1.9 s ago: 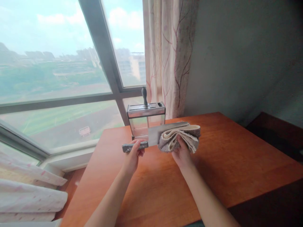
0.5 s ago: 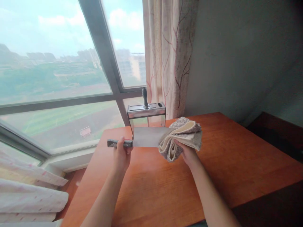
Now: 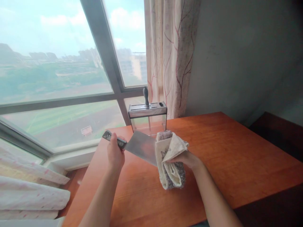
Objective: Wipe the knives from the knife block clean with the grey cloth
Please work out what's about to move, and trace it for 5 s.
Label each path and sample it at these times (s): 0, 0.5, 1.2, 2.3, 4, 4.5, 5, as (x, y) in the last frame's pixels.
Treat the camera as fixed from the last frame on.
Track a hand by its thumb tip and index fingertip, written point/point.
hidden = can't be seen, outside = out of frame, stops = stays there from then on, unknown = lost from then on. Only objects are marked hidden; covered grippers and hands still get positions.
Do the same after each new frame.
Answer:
steel cleaver with dark handle: (138, 147) (141, 160) (135, 152) (133, 144) (154, 134) (156, 129) (154, 136)
folded grey cloth: (170, 159) (160, 159) (162, 163) (165, 151) (182, 136) (159, 149) (165, 144)
left hand: (114, 134)/(123, 141) (130, 135)/(134, 145) (112, 136)/(120, 143) (102, 141)/(115, 143) (138, 140)/(145, 138) (143, 141)/(148, 141) (144, 142)/(149, 141)
right hand: (168, 163)/(165, 150) (158, 166)/(154, 146) (158, 168)/(152, 153) (161, 151)/(160, 144) (173, 135)/(182, 126) (158, 153)/(156, 140) unknown

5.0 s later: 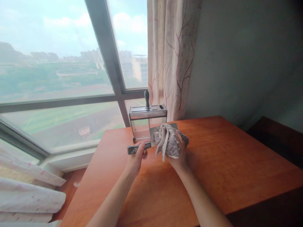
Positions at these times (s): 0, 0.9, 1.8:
folded grey cloth: (164, 146) (174, 139) (170, 142)
left hand: (144, 143)/(149, 143) (140, 142)/(146, 141) (137, 140)/(143, 141)

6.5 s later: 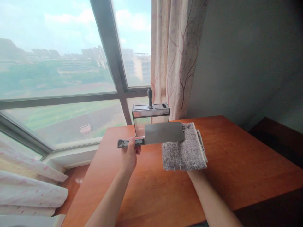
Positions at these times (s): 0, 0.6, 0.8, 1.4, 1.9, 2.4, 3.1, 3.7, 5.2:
steel cleaver with dark handle: (153, 136) (142, 143) (138, 145) (146, 157) (154, 169) (139, 147) (163, 136) stops
folded grey cloth: hidden (178, 162) (177, 166) (176, 170) (170, 164) (174, 161) (188, 140) (186, 139) hidden
left hand: (133, 138)/(140, 141) (124, 134)/(128, 138) (118, 133)/(123, 138) (132, 131)/(136, 138) (145, 136)/(147, 144) (119, 132)/(125, 137) (146, 139)/(151, 142) (149, 142)/(154, 140) (163, 154)/(159, 143)

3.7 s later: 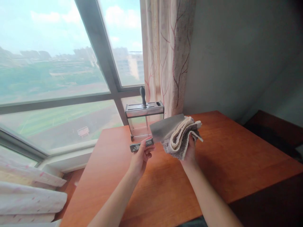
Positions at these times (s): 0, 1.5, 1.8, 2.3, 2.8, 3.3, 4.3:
steel cleaver with dark handle: (159, 132) (157, 133) (153, 131) (136, 130) (136, 132) (133, 131) (149, 137)
folded grey cloth: (182, 137) hidden (152, 144) (131, 140) (131, 140) (129, 140) (140, 145)
left hand: (145, 142)/(150, 139) (160, 153)/(155, 142) (151, 147)/(146, 138) (130, 140)/(126, 135) (129, 140)/(126, 136) (128, 139)/(125, 135) (135, 139)/(138, 136)

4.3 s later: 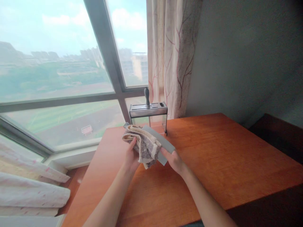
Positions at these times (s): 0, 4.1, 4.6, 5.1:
steel cleaver with dark handle: (151, 137) (147, 144) (150, 144) (150, 144)
folded grey cloth: (142, 144) (125, 138) (132, 138) (132, 138)
left hand: (138, 139)/(140, 136) (119, 137)/(125, 135) (132, 138)/(136, 136) (133, 140)/(137, 135)
right hand: (162, 148)/(156, 146) (168, 152)/(169, 159) (167, 154)/(167, 163) (169, 153)/(175, 163)

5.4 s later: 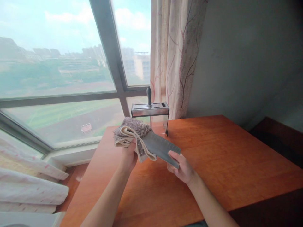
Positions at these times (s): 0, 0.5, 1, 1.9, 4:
folded grey cloth: (133, 137) (134, 138) (132, 138) (123, 137) (127, 137)
left hand: (136, 138)/(135, 132) (134, 139)/(139, 137) (132, 136)/(134, 132) (120, 135)/(122, 133) (120, 133)/(128, 128)
right hand: (170, 152)/(172, 160) (170, 154)/(171, 162) (168, 155)/(166, 162) (168, 150)/(167, 166) (181, 144)/(179, 149)

